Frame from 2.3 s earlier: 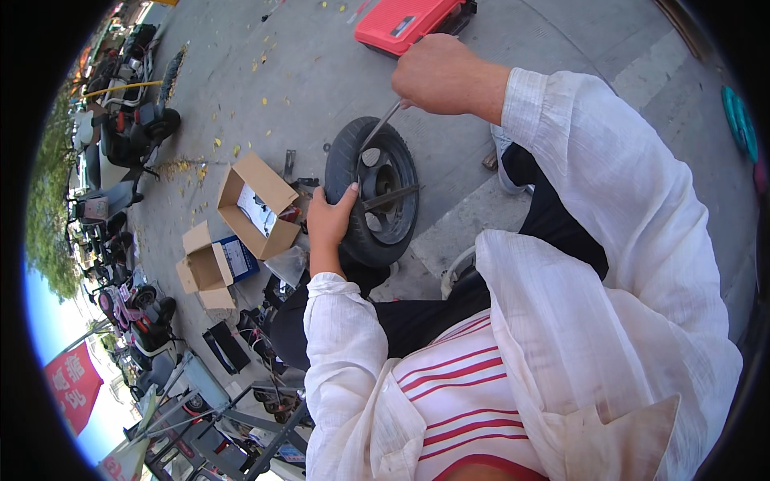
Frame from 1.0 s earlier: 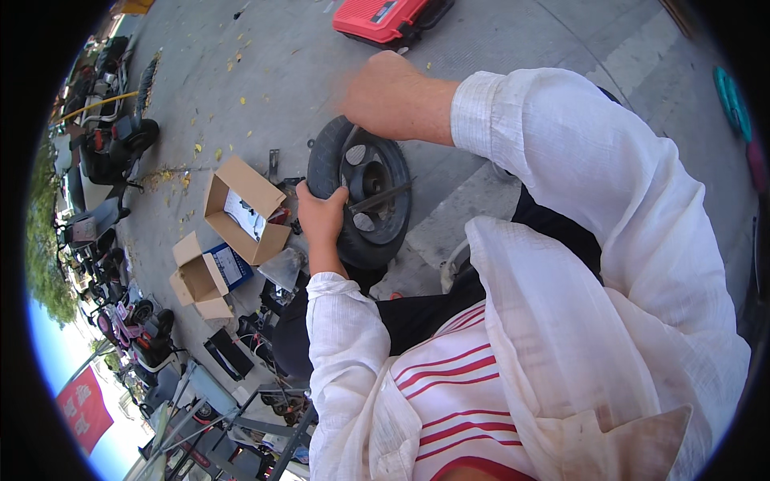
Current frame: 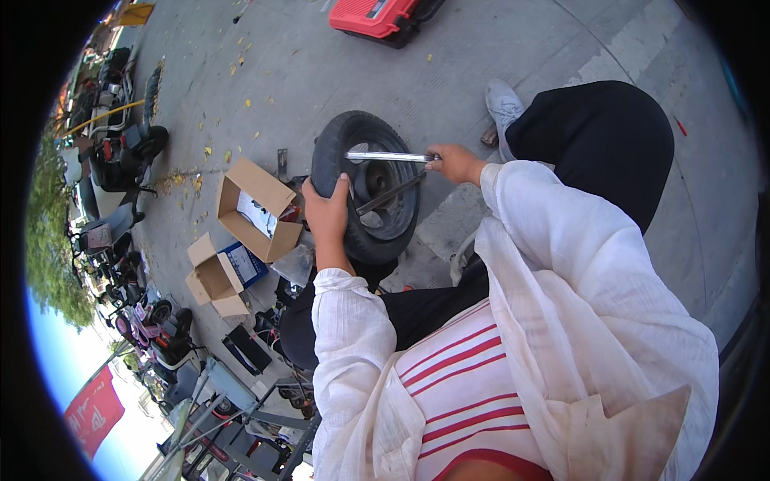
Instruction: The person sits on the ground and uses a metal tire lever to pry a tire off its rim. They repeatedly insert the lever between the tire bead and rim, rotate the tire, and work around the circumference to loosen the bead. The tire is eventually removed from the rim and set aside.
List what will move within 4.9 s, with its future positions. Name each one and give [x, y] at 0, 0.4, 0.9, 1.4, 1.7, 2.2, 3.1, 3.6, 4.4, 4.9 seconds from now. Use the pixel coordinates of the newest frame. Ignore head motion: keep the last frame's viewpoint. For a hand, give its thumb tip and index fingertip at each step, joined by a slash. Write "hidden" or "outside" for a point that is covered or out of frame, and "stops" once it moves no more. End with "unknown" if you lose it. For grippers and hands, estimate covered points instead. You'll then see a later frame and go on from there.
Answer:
scooter wheel with black tire: [366, 188] [366, 186] [363, 183] [360, 183] [362, 187] [372, 193] [371, 164] stops
shiny chrome tire lever: [392, 156] [384, 176] [425, 162] [462, 167] stops
long dark steel tire lever: [391, 192] [391, 192] [391, 192] [374, 199] [391, 207] [435, 111] [450, 60] [479, 82] [458, 102] [435, 90]
left hand: [343, 175]/[310, 176] [345, 176]/[314, 179] [337, 174]/[309, 179] [324, 172]/[311, 178] [323, 180]/[316, 183] [363, 179]/[332, 179] [355, 184]/[317, 168] [360, 178]/[327, 160] [362, 158]/[331, 151] [359, 157]/[331, 150]
right hand: [427, 168]/[427, 161] [418, 207]/[420, 201] [456, 181]/[455, 182] [398, 206]/[391, 196] [407, 211]/[406, 209] [432, 112]/[437, 105] [400, 16]/[394, 27] [433, 106]/[434, 101] [426, 130]/[427, 127] [403, 132]/[405, 129]

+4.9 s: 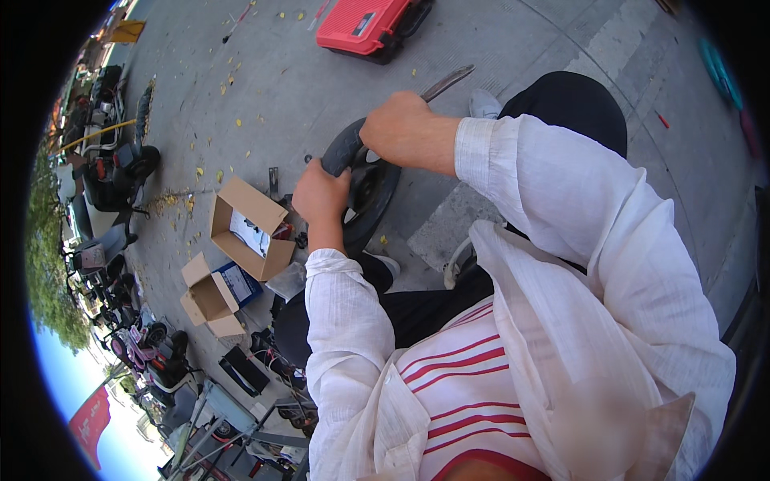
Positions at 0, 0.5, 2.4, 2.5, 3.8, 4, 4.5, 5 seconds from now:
scooter wheel with black tire: [361, 184] [357, 192] [337, 192] [336, 193] [336, 188] [338, 189] [342, 190] [346, 191]
long dark steel tire lever: [419, 101] [386, 103] [342, 197] [340, 199] [369, 185] [377, 180] [375, 187] [378, 176]
left hand: [348, 173]/[320, 167] [343, 177]/[317, 172] [314, 204]/[277, 197] [313, 206]/[277, 198] [314, 206]/[282, 194] [322, 206]/[286, 192] [328, 206]/[290, 194] [333, 205]/[295, 195]
right hand: [390, 145]/[391, 142] [369, 150]/[369, 148] [380, 201]/[397, 191] [379, 205]/[398, 195] [415, 207]/[424, 199] [422, 200]/[428, 194] [405, 205]/[414, 204] [401, 178]/[420, 182]

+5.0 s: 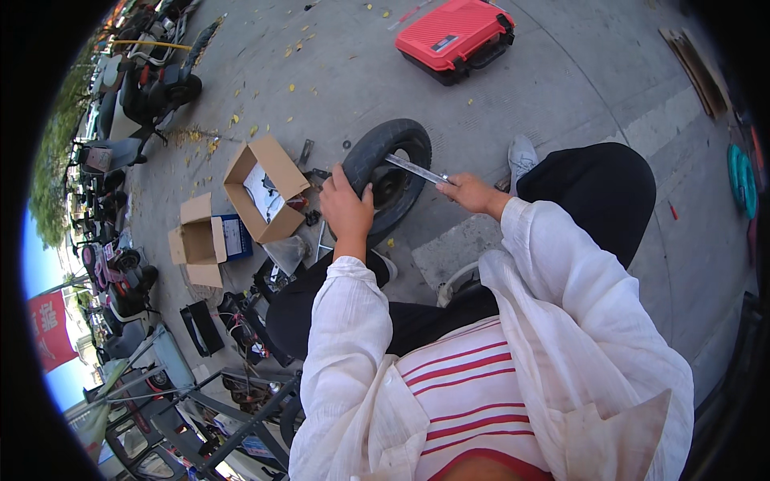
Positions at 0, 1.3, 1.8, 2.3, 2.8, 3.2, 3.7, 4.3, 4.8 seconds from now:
scooter wheel with black tire: [385, 179] [397, 166] [396, 174] [404, 185] [397, 178] [399, 177] [401, 178] [402, 171] [405, 170]
long dark steel tire lever: [423, 173] [423, 92] outside [382, 88] [383, 30] [381, 44] [437, 18] [431, 35] [433, 29]
left hand: [368, 187]/[337, 165] [411, 184]/[379, 164] [377, 179]/[364, 175] [377, 180]/[377, 185] [370, 182]/[367, 184] [368, 177]/[366, 179] [369, 167]/[365, 171] [371, 150]/[366, 158] [376, 147]/[369, 154]
right hand: [436, 186]/[450, 197] [454, 155]/[462, 158] outside [434, 113]/[453, 142] [441, 70]/[452, 94] [449, 86]/[461, 101] [490, 72]/[498, 92] [483, 81]/[490, 91] [485, 76]/[494, 89]

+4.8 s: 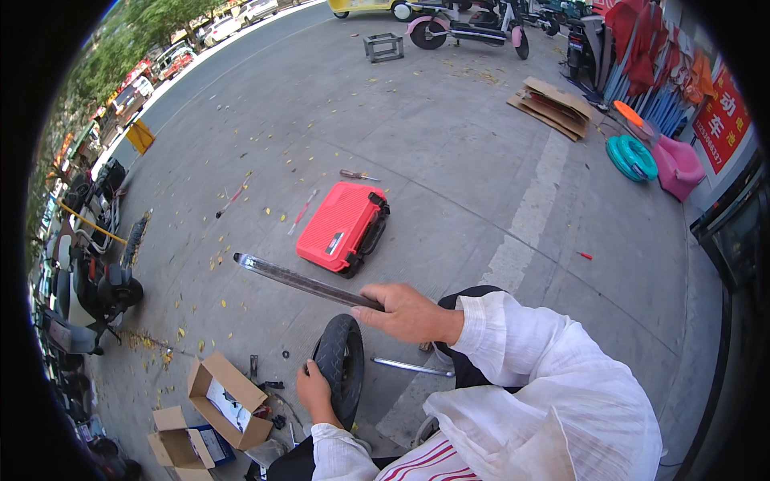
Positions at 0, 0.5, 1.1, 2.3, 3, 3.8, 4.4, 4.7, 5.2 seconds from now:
long dark steel tire lever: [310, 285] [307, 294] [305, 303] [305, 315] [303, 321] [304, 329] [307, 342] [309, 345] [312, 350]
right hand: [356, 313]/[369, 311] [352, 320]/[365, 316] [349, 324]/[365, 321] [351, 331]/[365, 324] [349, 335]/[362, 326] [351, 340]/[359, 330] [353, 345]/[361, 334] unknown

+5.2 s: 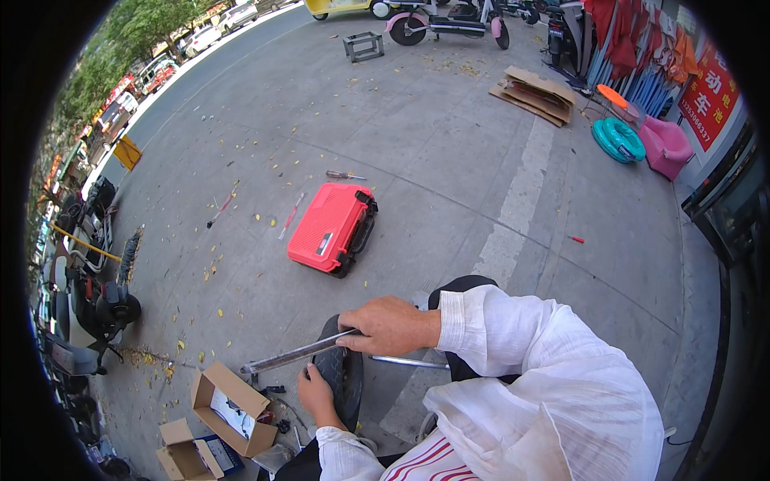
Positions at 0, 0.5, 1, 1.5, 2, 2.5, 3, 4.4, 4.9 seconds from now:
scooter wheel with black tire: [338, 373] [338, 372] [338, 372] [338, 373] [338, 373] [339, 374] [336, 373] [353, 388] [352, 395]
long dark steel tire lever: [306, 350] [308, 351] [308, 352] [309, 354] [308, 354] [309, 354] [305, 312] [385, 333] [381, 330]
right hand: [346, 344]/[356, 334] [346, 346]/[358, 336] [346, 346]/[358, 336] [348, 346]/[357, 337] [347, 344]/[355, 333] [348, 344]/[356, 334] [342, 307]/[354, 302] [385, 343]/[388, 346] [394, 347]/[399, 352]

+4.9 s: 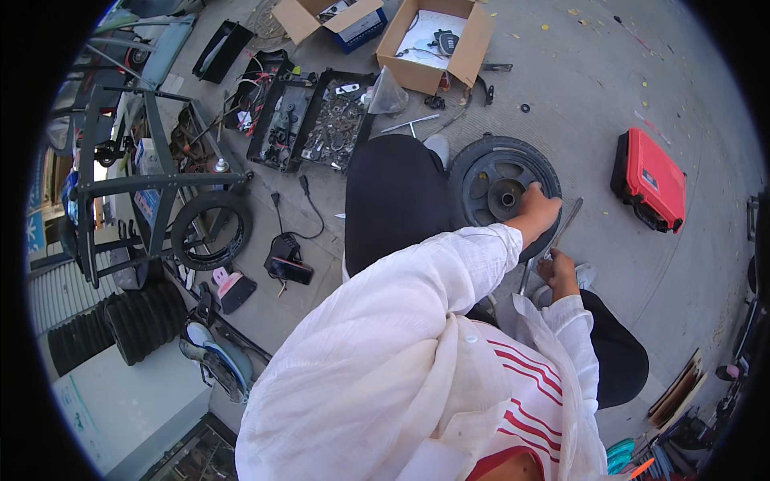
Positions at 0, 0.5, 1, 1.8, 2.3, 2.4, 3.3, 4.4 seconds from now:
scooter wheel with black tire: [504, 197] [529, 201] stops
long dark steel tire lever: [564, 228] [567, 219] [580, 215] stops
hammer with metal handle: hidden hidden hidden hidden [524, 283] [523, 282] [531, 379] [527, 370]
left hand: [555, 202]/[536, 188] [276, 149]/[286, 132] [325, 187]/[329, 182] [278, 136]/[290, 133] [327, 65]/[344, 69] [344, 62]/[359, 68] [669, 13]/[656, 30] [690, 227]/[689, 220]
right hand: [553, 247]/[547, 251] [548, 236]/[545, 242] [551, 245]/[545, 247] [608, 342]/[603, 336] [515, 315]/[518, 316] [516, 314]/[518, 314] [516, 396]/[513, 399] [536, 391]/[533, 391]

